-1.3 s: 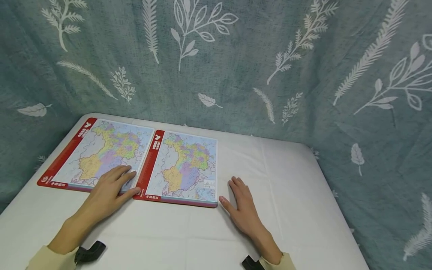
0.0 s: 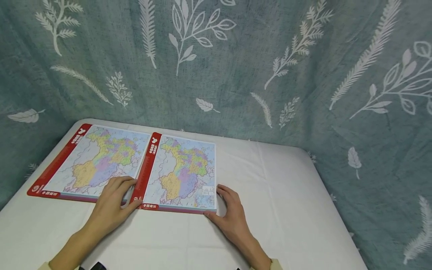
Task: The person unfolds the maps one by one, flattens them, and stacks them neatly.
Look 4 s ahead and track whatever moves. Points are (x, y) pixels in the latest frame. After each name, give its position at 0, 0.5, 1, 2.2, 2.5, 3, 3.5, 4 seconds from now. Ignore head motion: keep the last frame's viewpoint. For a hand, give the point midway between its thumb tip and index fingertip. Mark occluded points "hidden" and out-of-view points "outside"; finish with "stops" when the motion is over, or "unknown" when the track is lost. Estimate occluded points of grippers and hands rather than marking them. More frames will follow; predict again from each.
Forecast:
red-edged folding map: (178, 173) (178, 172) (179, 172) (185, 171) (186, 170) (190, 169) (195, 169) (203, 170)
right hand: (216, 198) (217, 197) (219, 195) (227, 194) (228, 194) (236, 195) (242, 197) (255, 197)

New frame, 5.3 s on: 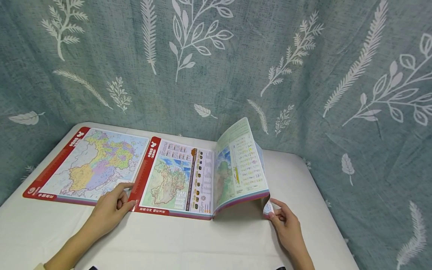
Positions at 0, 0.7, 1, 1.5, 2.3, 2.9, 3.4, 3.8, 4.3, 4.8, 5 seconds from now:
red-edged folding map: (221, 176) (225, 176) (227, 177) (230, 178) (234, 180) (236, 182) stops
right hand: (273, 203) (287, 206) (294, 207) (304, 208) (321, 213) (330, 215) (334, 220) (335, 220) (332, 219) (315, 210) (301, 206)

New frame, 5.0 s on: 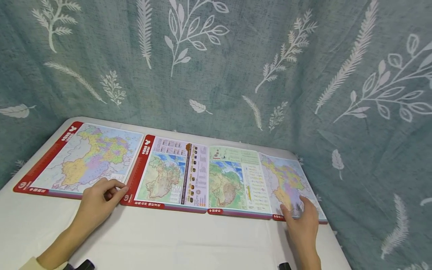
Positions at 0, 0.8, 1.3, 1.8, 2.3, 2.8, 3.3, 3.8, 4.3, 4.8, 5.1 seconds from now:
left hand: (136, 188) (131, 186) (126, 184) (114, 181) (101, 177) (91, 177) (83, 175) (61, 169) (44, 167) (39, 168) (41, 169)
right hand: (294, 200) (250, 186) (230, 182) (211, 179) (193, 178) (168, 182) (159, 184) (142, 189) (135, 192) (129, 195) (127, 196)

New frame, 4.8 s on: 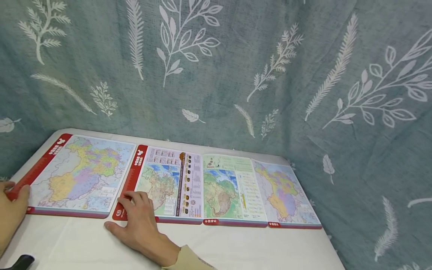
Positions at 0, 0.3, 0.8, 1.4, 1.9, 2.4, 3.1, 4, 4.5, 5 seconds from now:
red-edged folding map: (77, 174) (75, 175) (75, 175) (81, 175) (91, 177) (104, 178) (114, 179) (129, 179) (137, 180) (144, 181)
left hand: (24, 182) (26, 184) (26, 185) (36, 187) (47, 189) (63, 190) (80, 192) (97, 194) (105, 195) (112, 198)
right hand: (121, 207) (119, 209) (118, 206) (126, 202) (136, 201) (148, 202) (161, 203) (176, 203) (182, 203) (186, 204)

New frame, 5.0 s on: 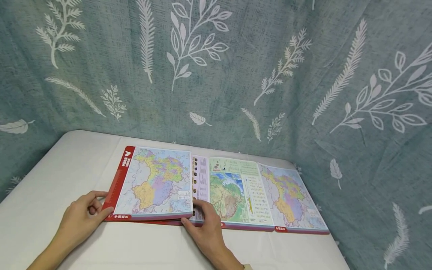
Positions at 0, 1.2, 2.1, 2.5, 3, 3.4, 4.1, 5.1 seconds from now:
red-edged folding map: (153, 182) (166, 183) (171, 184) (171, 184) (171, 184) (173, 183) (178, 182) (185, 180)
left hand: (120, 199) (135, 203) (141, 202) stops
right hand: (193, 207) (205, 210) (212, 210) (212, 210) (212, 208) (216, 207) (222, 207) (232, 207)

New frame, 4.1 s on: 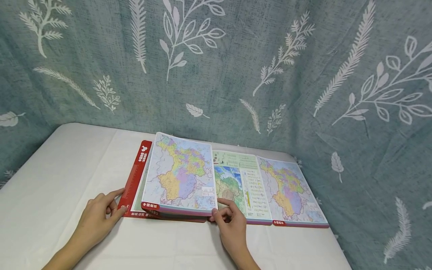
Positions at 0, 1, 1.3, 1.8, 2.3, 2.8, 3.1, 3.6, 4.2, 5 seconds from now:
red-edged folding map: (174, 176) (181, 174) (184, 173) (190, 174) (194, 174) (209, 174) (213, 175) (217, 175) (221, 176) (225, 178)
right hand: (219, 202) (230, 202) (233, 202) (243, 202) (250, 202) (259, 203) (263, 202) (268, 202) (281, 205) (296, 207)

